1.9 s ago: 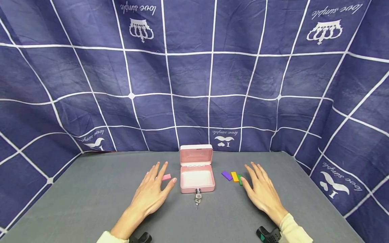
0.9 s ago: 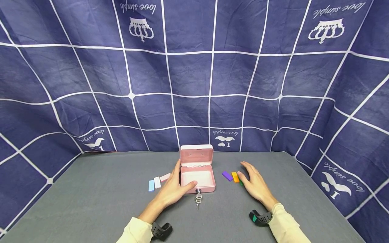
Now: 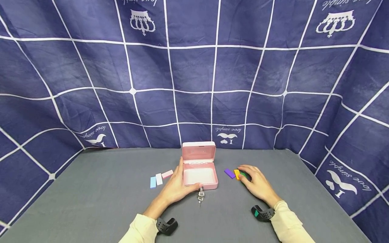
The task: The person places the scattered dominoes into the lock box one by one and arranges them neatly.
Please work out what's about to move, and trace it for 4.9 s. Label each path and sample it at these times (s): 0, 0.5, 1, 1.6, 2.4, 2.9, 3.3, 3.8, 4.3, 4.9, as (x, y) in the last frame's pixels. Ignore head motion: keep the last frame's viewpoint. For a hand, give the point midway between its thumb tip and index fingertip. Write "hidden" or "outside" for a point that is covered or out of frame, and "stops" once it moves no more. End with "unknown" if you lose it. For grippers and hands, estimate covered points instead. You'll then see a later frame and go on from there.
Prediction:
yellow domino: (237, 174) (237, 174) (237, 174) (237, 174) (236, 171) (237, 168) (235, 167) (232, 164) (226, 162) (217, 164)
right hand: (238, 174) (235, 176) (238, 177) (237, 177) (236, 174) (236, 171) (235, 170) (231, 167) (225, 166) (215, 167)

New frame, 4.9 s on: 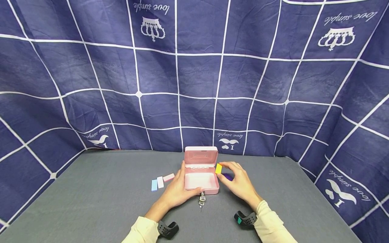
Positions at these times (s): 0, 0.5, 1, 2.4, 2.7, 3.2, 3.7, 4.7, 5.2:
yellow domino: (219, 169) (211, 168) (206, 169) (194, 172) (192, 174) (190, 173) (188, 179) (188, 182) (188, 183)
right hand: (217, 172) (209, 171) (204, 172) (191, 176) (190, 177) (188, 177) (187, 181) stops

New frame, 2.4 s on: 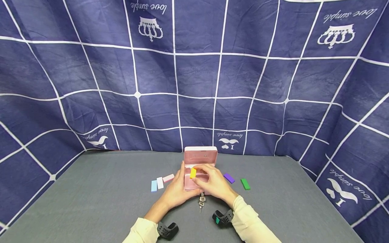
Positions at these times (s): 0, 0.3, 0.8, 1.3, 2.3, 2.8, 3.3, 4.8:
yellow domino: (193, 173) (192, 174) (189, 174) (188, 180) (187, 182) stops
right hand: (191, 176) (190, 177) (187, 177) (186, 182) (185, 185) (186, 184) (185, 182) (199, 170)

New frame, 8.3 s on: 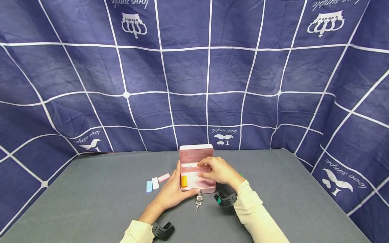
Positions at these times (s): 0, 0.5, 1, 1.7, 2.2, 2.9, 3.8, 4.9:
purple domino: (225, 174) (225, 174) (225, 174) (225, 175) (224, 170) (217, 164) (208, 167) (198, 178)
right hand: (197, 173) (208, 170) (216, 176) (222, 180) (220, 173) (214, 167) (204, 170) (194, 181)

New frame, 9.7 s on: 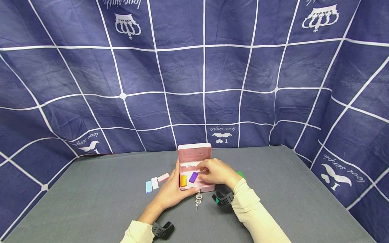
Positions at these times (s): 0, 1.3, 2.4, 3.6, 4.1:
right hand: (195, 175) (191, 182) (193, 174) (238, 177) (239, 180)

